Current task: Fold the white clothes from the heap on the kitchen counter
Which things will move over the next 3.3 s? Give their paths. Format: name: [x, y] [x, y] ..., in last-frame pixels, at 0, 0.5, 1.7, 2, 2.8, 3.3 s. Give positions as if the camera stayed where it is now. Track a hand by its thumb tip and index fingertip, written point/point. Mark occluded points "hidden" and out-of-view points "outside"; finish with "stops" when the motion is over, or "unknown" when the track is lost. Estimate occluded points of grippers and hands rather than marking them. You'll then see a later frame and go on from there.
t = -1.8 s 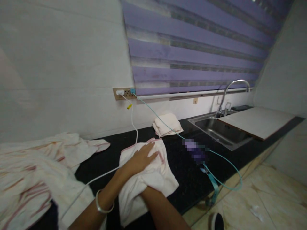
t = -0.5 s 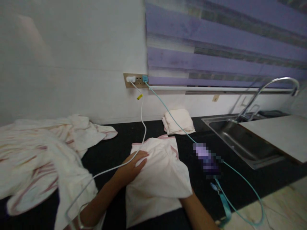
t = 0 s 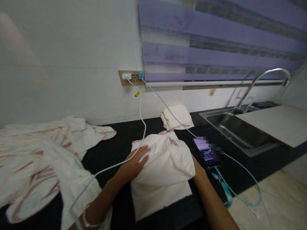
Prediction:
white shirt with pink trim: [162, 171] [168, 169] [156, 172] [156, 173] [157, 170] [154, 170]
left hand: [147, 157]/[150, 151] [148, 156]/[151, 149] [143, 151]/[139, 154] [147, 152]/[147, 143] [144, 151]/[142, 141] [143, 150]/[142, 143]

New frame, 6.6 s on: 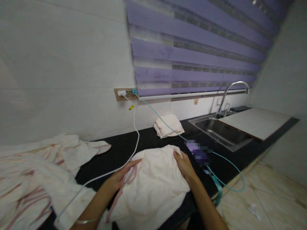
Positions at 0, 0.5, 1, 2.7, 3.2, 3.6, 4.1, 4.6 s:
white shirt with pink trim: [153, 185] [152, 185] [152, 185] [161, 140] [167, 127] [166, 130] [166, 129] [169, 126]
left hand: [136, 180]/[142, 162] [138, 179]/[143, 164] [135, 182]/[141, 163] [149, 132]/[155, 134] [158, 117]/[159, 115] unknown
right hand: [173, 151]/[171, 150] [173, 151]/[171, 150] [173, 153]/[170, 151] [172, 120]/[170, 119] [172, 111]/[172, 108] [164, 123]/[164, 119] [166, 126]/[165, 120] [159, 153]/[159, 151]

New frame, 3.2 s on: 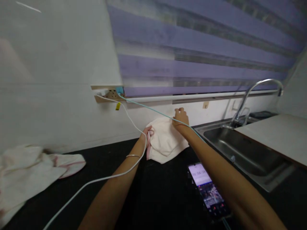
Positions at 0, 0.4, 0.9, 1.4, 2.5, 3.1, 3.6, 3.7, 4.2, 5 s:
right hand: [174, 118]/[174, 113] [163, 132]/[163, 126] [164, 139]/[163, 130] [149, 184]/[149, 180] [150, 183]/[151, 179] [151, 180]/[152, 177] [141, 183]/[145, 187] [134, 189]/[142, 192] [132, 193]/[140, 197] [148, 184]/[143, 181]

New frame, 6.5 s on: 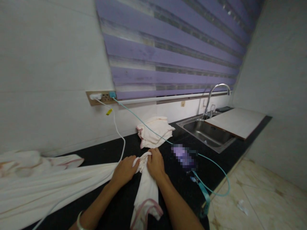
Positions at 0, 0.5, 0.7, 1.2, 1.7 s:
white pants with elastic waistband: [90, 178] [90, 177] [89, 178] [83, 185] [85, 183]
right hand: [151, 156]/[147, 154] [150, 156]/[147, 154] [150, 156]/[147, 154] [152, 156]/[147, 153] [142, 158]/[140, 159]

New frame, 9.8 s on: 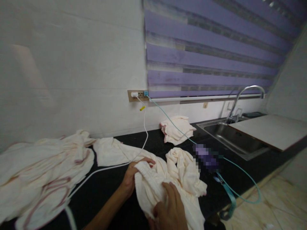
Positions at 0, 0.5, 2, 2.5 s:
white pants with elastic waistband: [162, 176] [164, 176] [158, 185] [167, 189]
left hand: [145, 168]/[148, 171] [149, 175]/[157, 174] unknown
right hand: [157, 216]/[156, 213] [156, 220]/[150, 201] [159, 195]/[149, 182] [215, 157]/[206, 156]

